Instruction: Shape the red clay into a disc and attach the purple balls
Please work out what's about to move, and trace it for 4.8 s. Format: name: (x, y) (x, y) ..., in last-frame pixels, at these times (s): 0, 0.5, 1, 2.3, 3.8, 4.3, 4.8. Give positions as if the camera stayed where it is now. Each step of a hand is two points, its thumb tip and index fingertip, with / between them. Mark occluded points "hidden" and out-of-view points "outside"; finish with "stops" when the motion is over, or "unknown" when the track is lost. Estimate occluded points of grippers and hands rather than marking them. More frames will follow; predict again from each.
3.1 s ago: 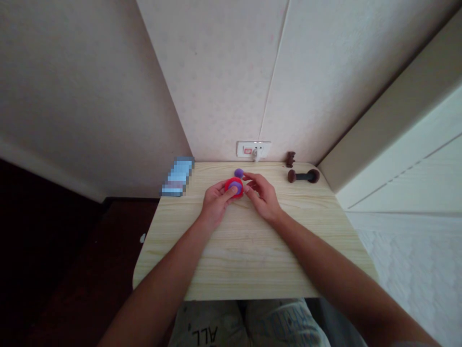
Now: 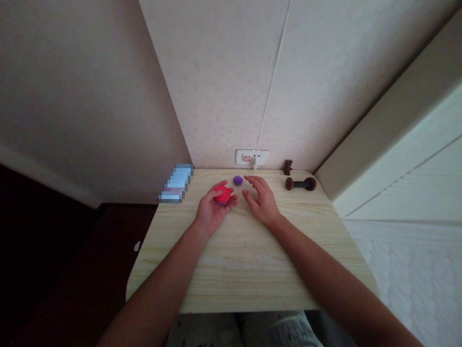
red clay disc: (223, 195) (223, 194) (226, 196) (236, 189) (237, 192) (230, 197) (229, 200)
purple clay ball: hidden hidden (219, 199) (230, 195) (231, 195) (223, 195) (222, 196)
purple clay ball: (238, 180) (240, 185) (235, 193) (241, 186) (242, 186) (238, 196) (236, 202)
left hand: (223, 191)/(226, 181) (218, 186)/(225, 179) (222, 187)/(228, 185) (237, 200)/(231, 182) (230, 194)/(234, 185) (231, 193)/(233, 188) (230, 196)/(233, 192)
right hand: (244, 192)/(242, 178) (239, 191)/(236, 179) (236, 199)/(235, 188) (242, 195)/(242, 181) (246, 193)/(245, 184) (238, 204)/(236, 190) (235, 210)/(233, 198)

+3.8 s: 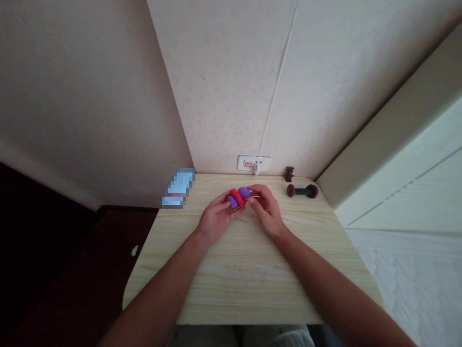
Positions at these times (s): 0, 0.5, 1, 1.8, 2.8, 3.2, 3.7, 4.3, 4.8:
red clay disc: (238, 199) (231, 204) (230, 207) (230, 204) (236, 196) (239, 197) (235, 198) (235, 200) (241, 200)
purple clay ball: (244, 193) (239, 202) (238, 208) (238, 205) (244, 198) (246, 198) (244, 200) (245, 203) (248, 200)
left hand: (232, 200)/(236, 191) (233, 199)/(234, 194) (232, 202)/(234, 198) (232, 200)/(228, 192) (230, 196)/(230, 191) (235, 200)/(234, 191) (239, 204)/(233, 190) (241, 207)/(238, 192) (238, 203)/(238, 193)
right hand: (248, 200)/(247, 191) (239, 211)/(238, 196) (236, 217)/(235, 204) (236, 214)/(237, 197) (243, 204)/(243, 193) (244, 202)/(243, 192) (241, 207)/(240, 194) (241, 208)/(240, 198) (244, 204)/(245, 194)

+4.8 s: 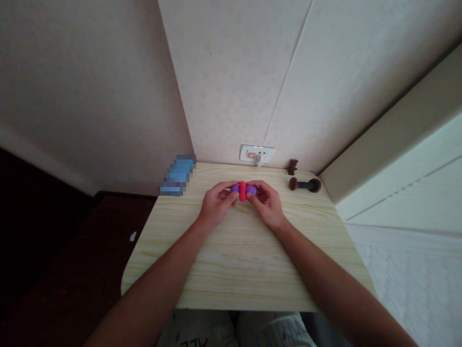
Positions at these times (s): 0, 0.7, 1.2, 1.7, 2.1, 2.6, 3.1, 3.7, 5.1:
red clay disc: (243, 191) (245, 190) (243, 190) (246, 192) (247, 190) (246, 191) (248, 186) (250, 187) (228, 198)
purple clay ball: (235, 190) (238, 190) (236, 191) (238, 193) (239, 192) (239, 193) (241, 190) (243, 191) (221, 196)
purple clay ball: (250, 191) (253, 190) (252, 192) (254, 194) (255, 192) (254, 192) (256, 190) (258, 190) (239, 201)
right hand: (246, 195)/(247, 185) (249, 191)/(249, 183) (243, 198)/(244, 181) (243, 197)/(242, 184) (243, 198)/(243, 182) (242, 201)/(243, 182) (245, 194)/(247, 179) (247, 192)/(247, 178) (248, 180)/(242, 184)

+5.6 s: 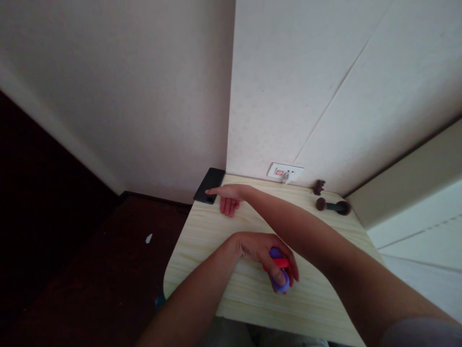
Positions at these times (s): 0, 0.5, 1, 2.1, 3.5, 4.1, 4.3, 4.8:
red clay disc: (281, 263) (281, 262) (283, 260) (267, 216) (267, 212) (269, 215) (270, 216) (273, 210)
purple clay ball: (276, 254) (276, 253) (277, 251) (261, 217) (261, 215) (263, 217) (263, 218) (266, 206)
purple clay ball: (282, 282) (281, 280) (283, 279) (277, 214) (275, 210) (278, 212) (279, 216) (284, 211)
left hand: (281, 290)/(296, 282) (281, 290)/(300, 281) (284, 285)/(298, 276) (273, 204)/(272, 206) (271, 201)/(268, 203) (273, 203)/(270, 205) stops
right hand: (205, 192)/(219, 213) (199, 195)/(218, 210) (200, 190)/(219, 209) (276, 223)/(274, 206) (282, 215)/(279, 214) (277, 220)/(277, 204) (276, 221)/(276, 208) (282, 218)/(283, 205)

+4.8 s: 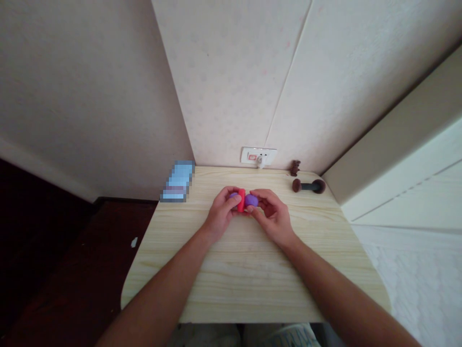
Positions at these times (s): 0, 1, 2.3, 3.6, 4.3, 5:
purple clay ball: (251, 200) (247, 193) (248, 198) (246, 209) (245, 211) (255, 198)
left hand: (241, 195)/(240, 192) (236, 191)/(238, 184) (252, 211)/(243, 189) (246, 206)/(246, 190) (246, 209)/(247, 190) (241, 198)/(240, 188)
right hand: (250, 208)/(251, 194) (255, 203)/(254, 193) (253, 204)/(255, 190) (249, 206)/(245, 202) (248, 212)/(245, 204) (255, 199)/(253, 190)

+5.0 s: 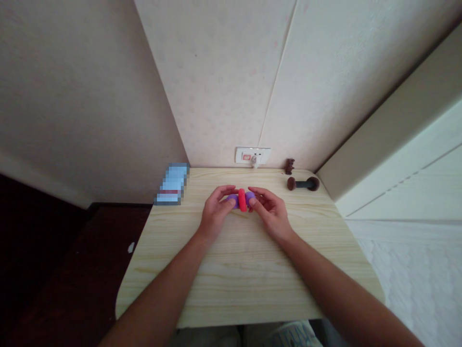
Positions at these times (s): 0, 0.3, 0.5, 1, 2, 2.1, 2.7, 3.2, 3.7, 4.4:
purple clay ball: (250, 199) (253, 197) (252, 198) (248, 201) (250, 202) (250, 202) (250, 202) (250, 202) (253, 201) (261, 199)
left hand: (236, 199)/(235, 189) (240, 199)/(237, 189) (239, 199)/(236, 189) (248, 207)/(241, 190) (244, 209)/(242, 189) (243, 209)/(242, 189) (242, 206)/(242, 189) (242, 205)/(243, 190) (240, 204)/(243, 190) (233, 199)/(238, 187)
right hand: (250, 200)/(248, 191) (252, 198)/(250, 189) (251, 200)/(248, 192) (245, 208)/(245, 197) (248, 207)/(248, 197) (247, 207)/(248, 197) (248, 206)/(249, 198) (251, 201)/(250, 197) (255, 198)/(252, 196) (265, 192)/(258, 193)

